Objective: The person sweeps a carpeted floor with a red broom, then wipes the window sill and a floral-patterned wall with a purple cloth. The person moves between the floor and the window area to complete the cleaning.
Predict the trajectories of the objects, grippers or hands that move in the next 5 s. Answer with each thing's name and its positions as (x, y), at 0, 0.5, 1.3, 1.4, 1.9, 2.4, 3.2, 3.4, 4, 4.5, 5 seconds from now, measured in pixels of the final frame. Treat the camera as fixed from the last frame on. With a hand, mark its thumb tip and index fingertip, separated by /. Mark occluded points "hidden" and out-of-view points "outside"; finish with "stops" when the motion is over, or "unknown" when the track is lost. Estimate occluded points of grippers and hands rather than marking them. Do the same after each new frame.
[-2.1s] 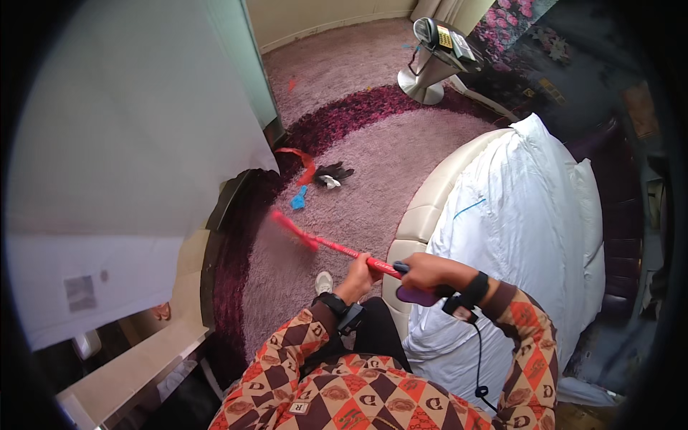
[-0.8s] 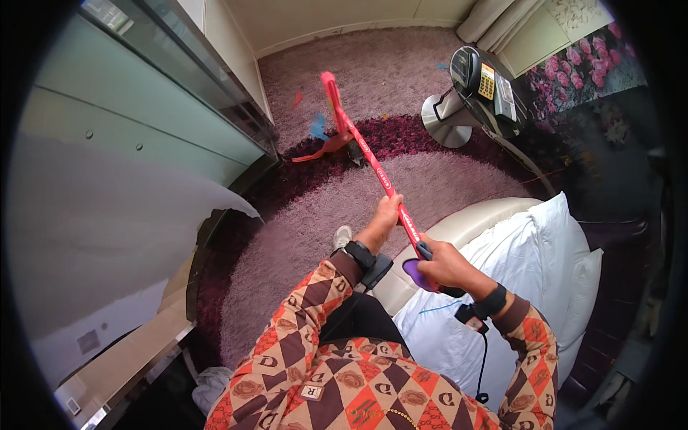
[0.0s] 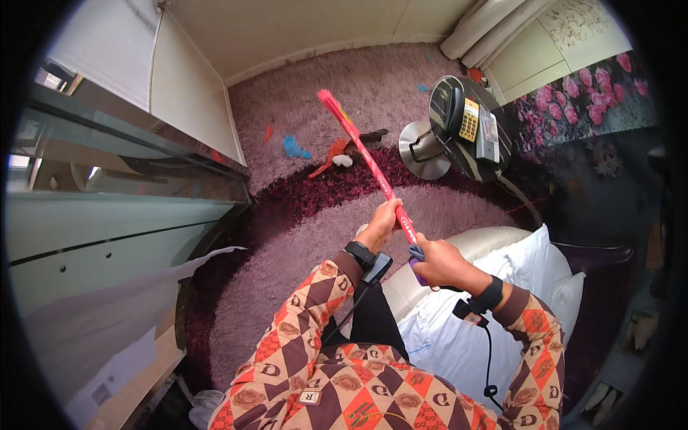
red broom: (371, 162) (372, 176) (399, 141) (412, 119) (341, 117) (345, 73) (350, 59) (307, 79) (353, 56) (351, 90) (396, 72)
purple cloth with gray back: (419, 269) (449, 211) (463, 190) (468, 186) (429, 165) (414, 130) (417, 120) (376, 124) (438, 117) (403, 117) (470, 120)
long red plastic scrap: (333, 154) (333, 154) (375, 103) (389, 87) (391, 81) stops
blue plastic scrap: (295, 148) (295, 148) (295, 148) (295, 148) (295, 148) (319, 92) (255, 95) (255, 95) (255, 95) (326, 80) (359, 76)
black plastic scrap: (371, 139) (423, 72) stops
small red scrap: (268, 133) (268, 133) (268, 133) (268, 133) (268, 133) (268, 133) (304, 92) (338, 73) stops
left hand: (398, 201)/(401, 206) (401, 188)/(406, 195) (421, 167)/(422, 174) (434, 154)/(434, 160) (379, 146)/(382, 153) (382, 109)/(384, 116) (385, 95)/(385, 102) (338, 106)/(341, 115) (388, 92)/(389, 98) (367, 108)/(371, 116) (421, 105)/(423, 113)
right hand: (419, 263)/(421, 248) (446, 202)/(445, 203) (461, 184)/(456, 181) (464, 177)/(460, 173) (427, 156)/(417, 152) (413, 119)/(400, 112) (414, 108)/(403, 100) (374, 114)/(363, 111) (433, 109)/(419, 95) (399, 103)/(398, 107) (466, 112)/(456, 107)

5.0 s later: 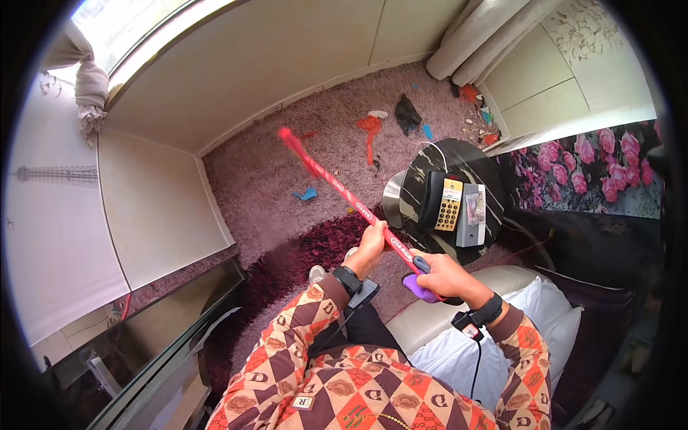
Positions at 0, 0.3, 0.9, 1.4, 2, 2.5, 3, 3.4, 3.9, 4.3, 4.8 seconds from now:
red broom: (348, 197) (382, 177) (373, 182) (329, 224) (368, 208) (380, 183) (394, 165) (349, 164) (382, 109) (323, 133) (388, 110)
purple cloth with gray back: (420, 285) (423, 274) (465, 263) (403, 277) (446, 281) (492, 261) (480, 238) (470, 206) (425, 153) (373, 158) (447, 147)
long red plastic scrap: (370, 131) (370, 131) (370, 131) (370, 131) (370, 131) (370, 131) (370, 131) (370, 131) (377, 121) (405, 120) (405, 120)
blue plastic scrap: (306, 195) (306, 195) (306, 195) (313, 197) (410, 87) stops
small red scrap: (307, 135) (307, 135) (307, 135) (307, 135) (307, 135) (307, 135) (307, 135) (307, 135) (307, 135) (311, 132) (381, 106)
left hand: (385, 218)/(388, 226) (405, 212)/(408, 217) (402, 208)/(403, 218) (366, 232)/(367, 241) (409, 231)/(410, 241) (409, 205)/(413, 212) (414, 186)/(416, 193) (385, 182)/(390, 192) (408, 137)/(410, 146) (351, 147)/(357, 157) (419, 142)/(421, 150)
right hand: (416, 278)/(409, 261) (420, 272)/(421, 248) (424, 273)/(414, 243) (399, 274)/(389, 259) (447, 290)/(431, 277) (447, 267)/(440, 238) (435, 239)/(435, 226) (427, 206)/(425, 198) (424, 156)/(427, 143) (376, 139)/(381, 142) (447, 146)/(441, 128)

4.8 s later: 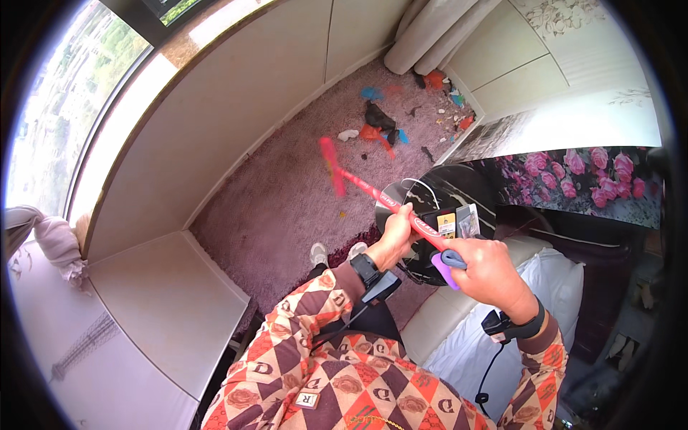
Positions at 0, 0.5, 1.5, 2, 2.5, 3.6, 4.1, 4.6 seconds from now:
red broom: (374, 193) (401, 174) (362, 199) (376, 156) (482, 83) (420, 61) (506, 71) (504, 104)
purple cloth with gray back: (447, 267) (492, 257) (428, 262) (429, 194) (505, 139) (458, 80) (524, 96) (533, 118)
long red plastic scrap: (373, 135) (373, 135) (373, 135) (373, 135) (428, 89) (448, 68) (491, 73) (465, 123)
blue plastic scrap: (372, 94) (372, 94) (372, 94) (372, 94) (372, 94) (372, 94) (478, 87) (474, 85)
black plastic scrap: (380, 119) (380, 119) (380, 119) (380, 119) (427, 104) (473, 84) stops
crumpled white tissue: (347, 134) (347, 134) (347, 134) (347, 134) (435, 115) (475, 100) stops
small red scrap: (347, 123) (399, 87) (399, 87) (399, 87) (399, 87) (399, 87) hidden hidden
left hand: (408, 203)/(411, 211) (413, 189)/(419, 196) (386, 198)/(391, 208) (391, 165)/(394, 174) (484, 115)/(485, 125) (426, 91)/(424, 95) (505, 102)/(505, 109) (503, 132)/(501, 133)
right hand: (447, 263)/(440, 242) (444, 262)/(445, 255) (429, 260)/(417, 235) (429, 187)/(433, 182) (504, 145)/(509, 127) (461, 79)/(463, 75) (526, 100)/(527, 91) (533, 119)/(535, 115)

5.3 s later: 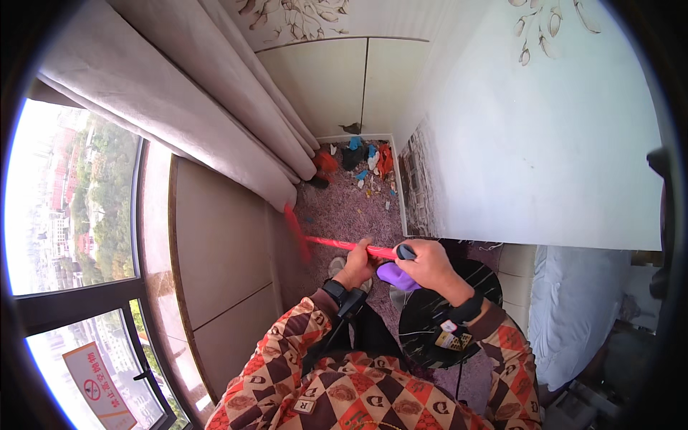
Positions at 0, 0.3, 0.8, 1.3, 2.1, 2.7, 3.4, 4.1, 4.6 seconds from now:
red broom: (342, 245) (348, 202) (365, 209) (366, 185) (390, 181) (386, 189) (380, 113) stops
purple cloth with gray back: (398, 273) (385, 234) (411, 236) (396, 217) (410, 207) (417, 189) (420, 147) (344, 275) (189, 336)
left hand: (369, 236)/(373, 245) (373, 199)/(374, 205) (395, 206)/(398, 217) (390, 187)/(391, 195) (406, 185)/(411, 195) (408, 180)/(422, 188) (396, 99)/(419, 115) (320, 267)/(321, 267) (179, 349)/(177, 346)
right hand: (397, 259)/(399, 252) (387, 218)/(390, 213) (420, 225)/(421, 217) (402, 206)/(406, 200) (411, 210)/(412, 201) (420, 193)/(415, 181) (415, 134)/(440, 119) (355, 279)/(356, 262) (211, 326)/(204, 321)

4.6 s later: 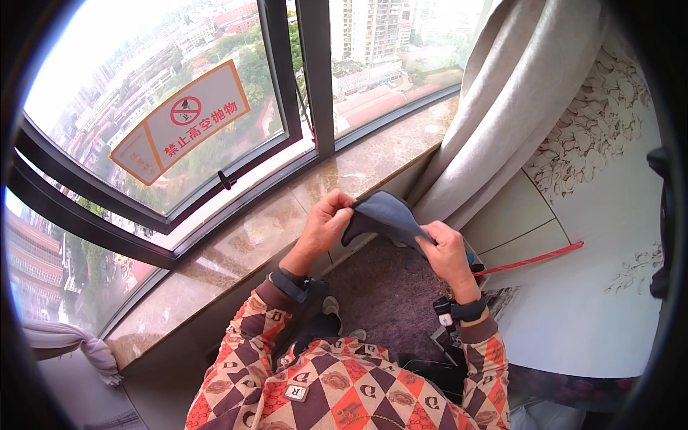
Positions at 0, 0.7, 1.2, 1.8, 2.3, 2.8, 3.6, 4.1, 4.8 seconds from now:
purple cloth with gray back: (385, 220) (314, 206) (351, 182) (382, 167) (327, 201) (255, 253) (182, 304) (145, 335) (143, 336)
left hand: (348, 213)/(353, 210) (312, 222)/(308, 206) (362, 206)/(348, 184) (391, 183)/(378, 164) (336, 209)/(319, 194) (258, 260)/(245, 246) (192, 305)/(178, 298) (150, 332)/(139, 326) (146, 338)/(136, 329)
right hand: (419, 239)/(418, 231) (318, 221)/(316, 203) (357, 191)/(354, 177) (385, 171)/(383, 154) (330, 200)/(322, 186) (259, 253)/(251, 236) (200, 318)/(183, 298) (153, 343)/(141, 326) (145, 338)/(136, 327)

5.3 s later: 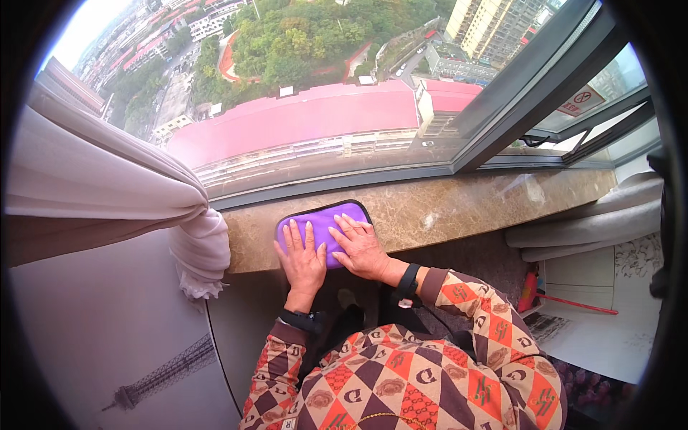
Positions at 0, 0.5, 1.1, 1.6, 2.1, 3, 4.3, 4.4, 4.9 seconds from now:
purple cloth with gray back: (326, 235) (382, 228) (418, 224) (464, 212) (502, 205) (524, 208) (560, 196) (565, 193) (568, 193)
left hand: (324, 242)/(308, 221) (339, 229)/(327, 210) (390, 220)/(377, 205) (411, 206)/(394, 195) (439, 204)/(422, 193) (508, 202)/(496, 186) (546, 195)/(537, 179) (553, 198)/(546, 181) (574, 195)/(568, 183)
right hand: (333, 254)/(330, 226) (384, 239)/(388, 213) (397, 239)/(402, 210) (451, 218)/(457, 193) (493, 205)/(500, 183) (519, 214)/(525, 193) (556, 198)/(557, 182) (562, 190)/(563, 177) (567, 195)/(565, 185)

